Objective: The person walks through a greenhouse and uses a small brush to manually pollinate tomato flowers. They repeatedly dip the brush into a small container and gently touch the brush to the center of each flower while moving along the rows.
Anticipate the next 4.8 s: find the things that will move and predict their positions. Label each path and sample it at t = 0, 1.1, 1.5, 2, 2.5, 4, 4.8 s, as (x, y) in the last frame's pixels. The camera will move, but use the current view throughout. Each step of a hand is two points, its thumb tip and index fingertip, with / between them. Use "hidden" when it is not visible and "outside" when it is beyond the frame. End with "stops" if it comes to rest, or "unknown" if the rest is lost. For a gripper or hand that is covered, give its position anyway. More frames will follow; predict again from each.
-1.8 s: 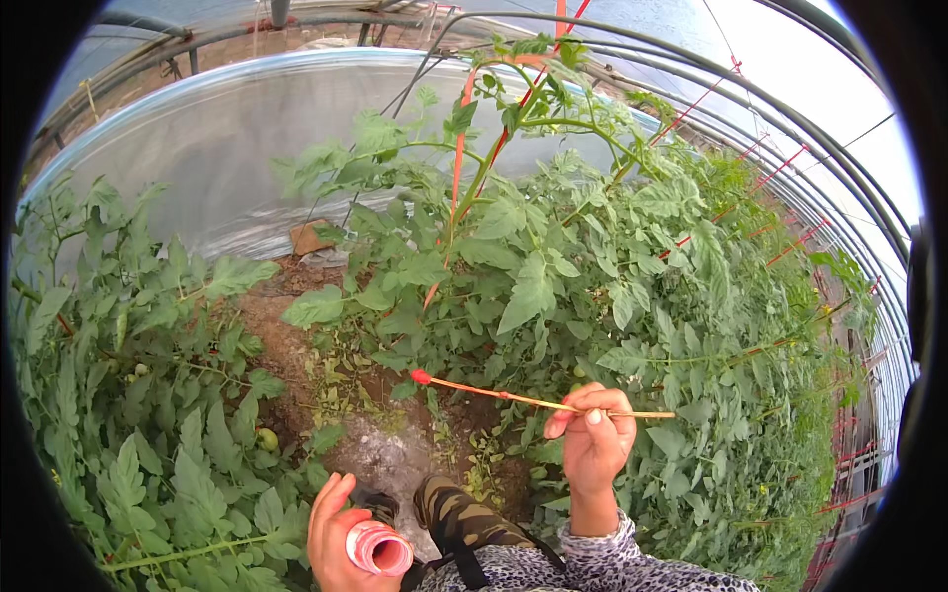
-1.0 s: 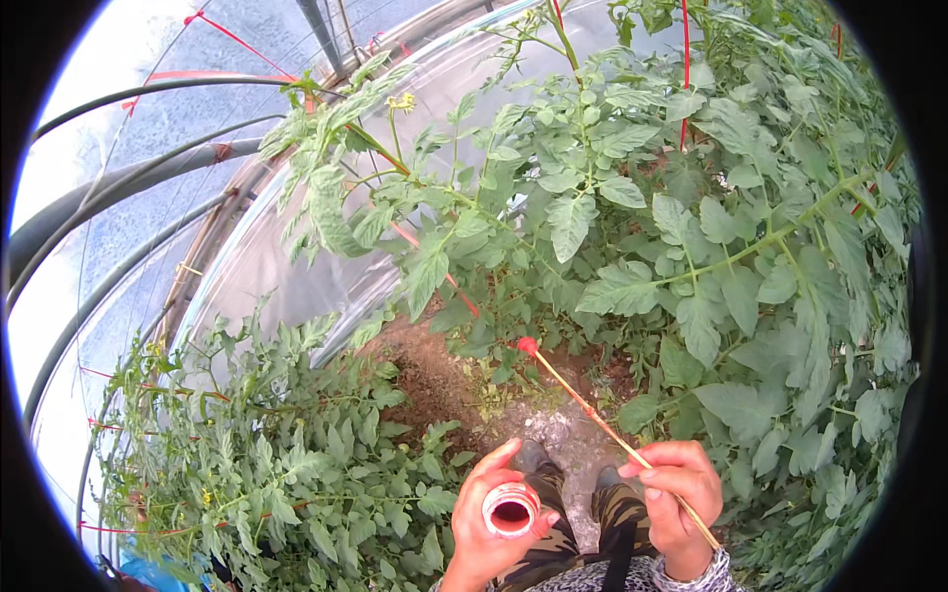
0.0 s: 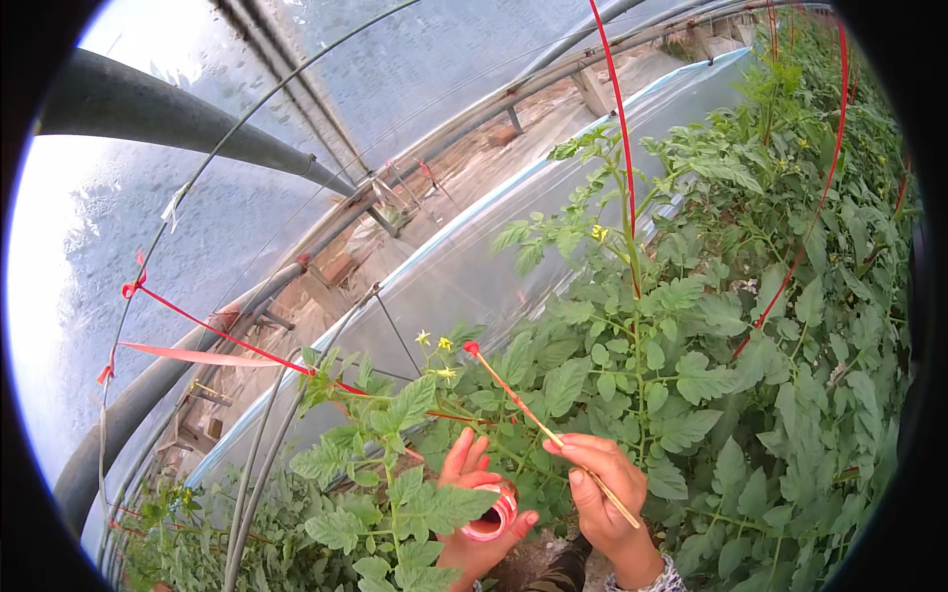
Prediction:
thin wooden brush with red tip: (551, 435) (689, 340) (683, 315) (754, 421) hidden hidden hidden
small white bottle of red liquid: (487, 511) (477, 479) (495, 477) (535, 487) (689, 546) outside outside
left hand: (549, 519)/(498, 470) (522, 475)/(491, 440) (542, 493)/(512, 450) (581, 507)/(554, 460) (721, 565)/(735, 505) outside outside
right hand: (568, 471)/(566, 449) (701, 393)/(704, 368) (695, 352)/(692, 329) (778, 496)/(778, 467) unknown

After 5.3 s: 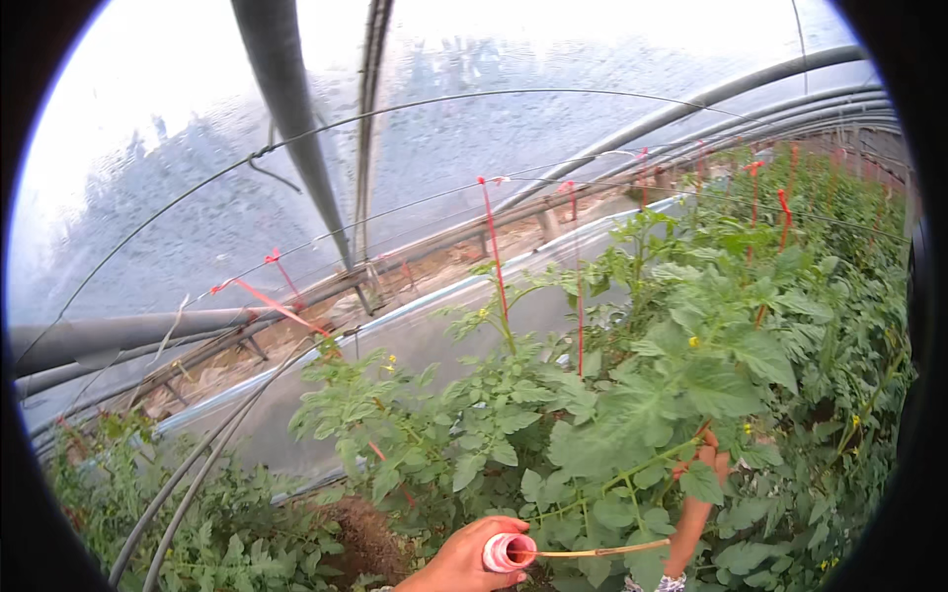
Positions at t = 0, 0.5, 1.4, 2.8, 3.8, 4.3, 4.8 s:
thin wooden brush with red tip: (590, 554) (522, 539) hidden (779, 527) (815, 442) (809, 422) (797, 407)
small white bottle of red liquid: (508, 552) (461, 584) outside (641, 543) (632, 550) (645, 546) (644, 549)
left hand: (529, 576)/(526, 540) outside/(466, 566) outside (661, 578)/(670, 528) (654, 583)/(663, 531) (660, 577)/(670, 526) unknown
right hand: (699, 445)/(699, 444) (665, 568)/(652, 549) outside (808, 545)/(803, 539) (805, 439)/(811, 421) (809, 432)/(812, 415) (797, 414)/(797, 397)

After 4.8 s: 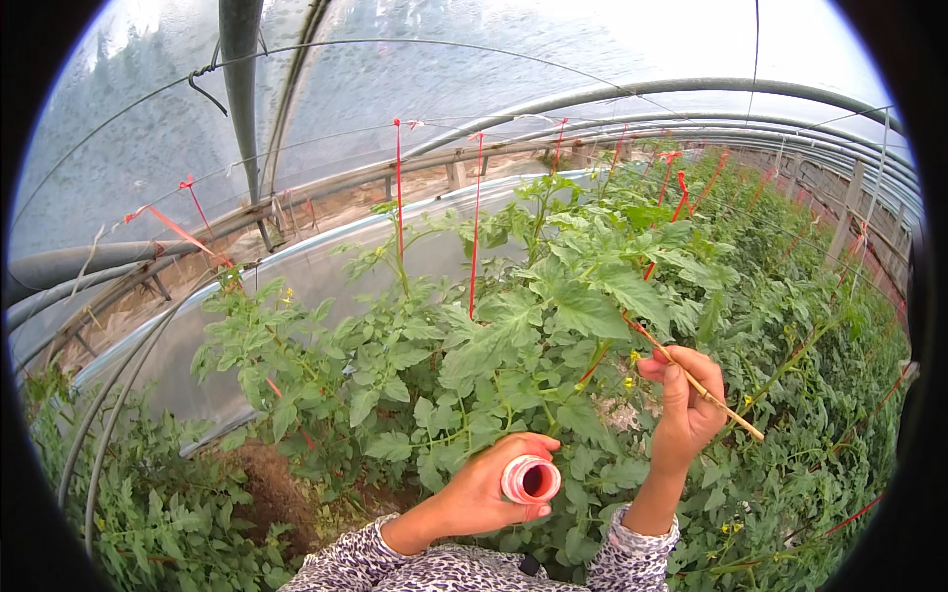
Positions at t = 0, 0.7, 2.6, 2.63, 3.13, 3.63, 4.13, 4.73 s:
thin wooden brush with red tip: (673, 360) (667, 351) (685, 421) (683, 420) (696, 442) (686, 446) (731, 548) outside
small white bottle of red liquid: (526, 483) (526, 487) (480, 468) (480, 468) (482, 470) (488, 475) (517, 489) (587, 525)
right hand: (673, 366)/(673, 350) (662, 350)/(661, 338) (683, 423)/(684, 414) (683, 422)/(683, 413) (695, 446)/(698, 435) (684, 445)/(685, 440) (728, 570)/(739, 562) outside/(719, 589)

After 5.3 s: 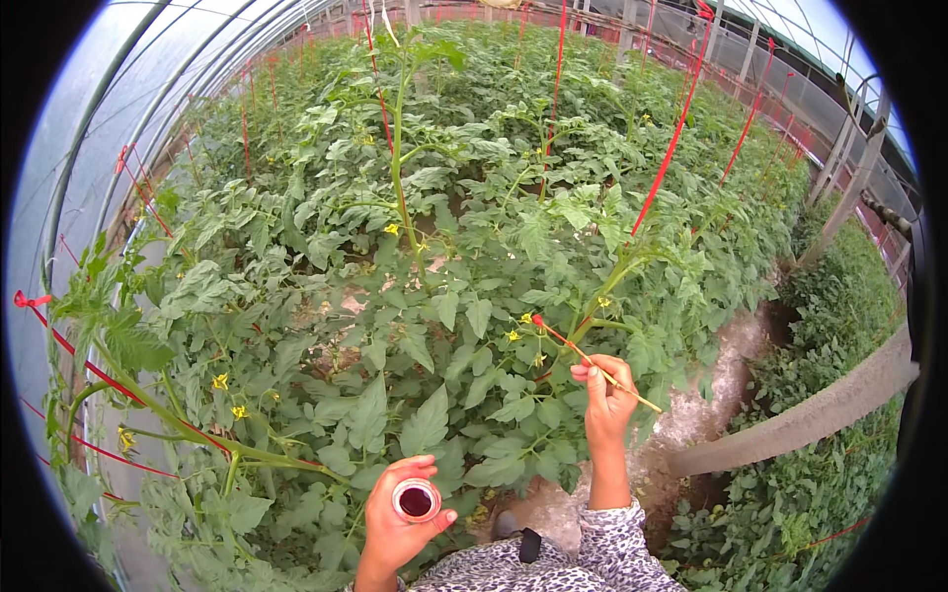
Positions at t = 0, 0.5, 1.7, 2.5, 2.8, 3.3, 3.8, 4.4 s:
thin wooden brush with red tip: (595, 366) (574, 351) (574, 355) (680, 378) (669, 365) (686, 377) (676, 440) (552, 523)
small white bottle of red liquid: (416, 500) (417, 497) (414, 490) (401, 493) (411, 493) (416, 500) (443, 500) (470, 513)
left hand: (462, 514)/(426, 475) (460, 510)/(425, 470) (454, 506)/(422, 466) (447, 511)/(410, 470) (460, 512)/(421, 470) (464, 518)/(425, 475) (481, 516)/(453, 481) (478, 527)/(472, 499)
right hand: (593, 367)/(590, 361) (568, 351)/(567, 346) (568, 356)/(567, 353) (681, 385)/(681, 376) (668, 366)/(670, 355) (687, 375)/(685, 369) (710, 448)/(702, 443) (535, 530)/(537, 524)

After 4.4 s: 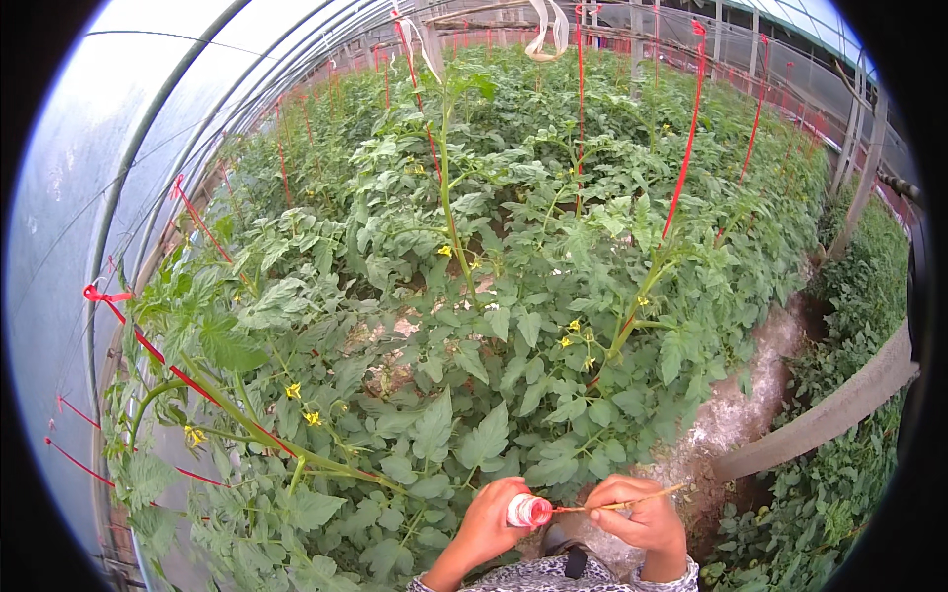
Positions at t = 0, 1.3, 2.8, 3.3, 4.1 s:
thin wooden brush with red tip: (607, 506) (778, 451) (637, 245) (636, 243) (687, 266)
small white bottle of red liquid: (527, 511) (712, 460) hidden hidden (703, 350)
left hand: (534, 525)/(529, 497) (725, 475)/(720, 451) unknown
right hand: (592, 514)/(594, 508) (798, 441)/(790, 450) (637, 247)/(631, 239) (635, 243)/(629, 235) (693, 277)/(689, 266)

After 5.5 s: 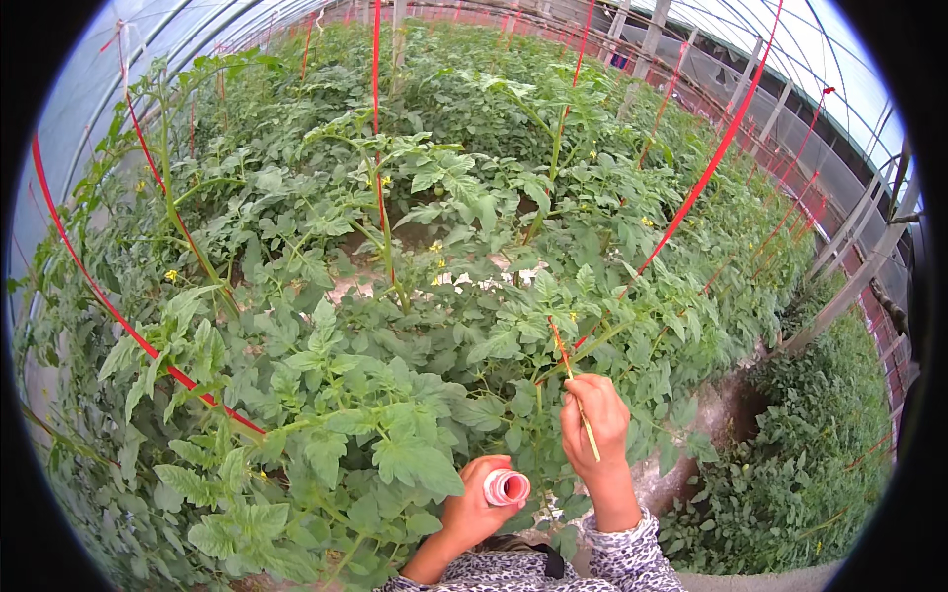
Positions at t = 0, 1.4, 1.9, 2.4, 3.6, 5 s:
thin wooden brush with red tip: (572, 379) (607, 387) (598, 389) (593, 384) (690, 484) (671, 407)
small white bottle of red liquid: (505, 487) (509, 456) (503, 459) (505, 447) (532, 487) (703, 427)
left hand: (526, 503)/(507, 465) (523, 464)/(502, 433) (515, 470)/(502, 438) (513, 467)/(505, 434) (559, 517)/(554, 470) (710, 445)/(710, 418)
right hand: (570, 396)/(573, 383) (602, 399)/(604, 383) (594, 401)/(600, 386) (588, 395)/(592, 380) (716, 506)/(709, 499) (673, 413)/(672, 408)

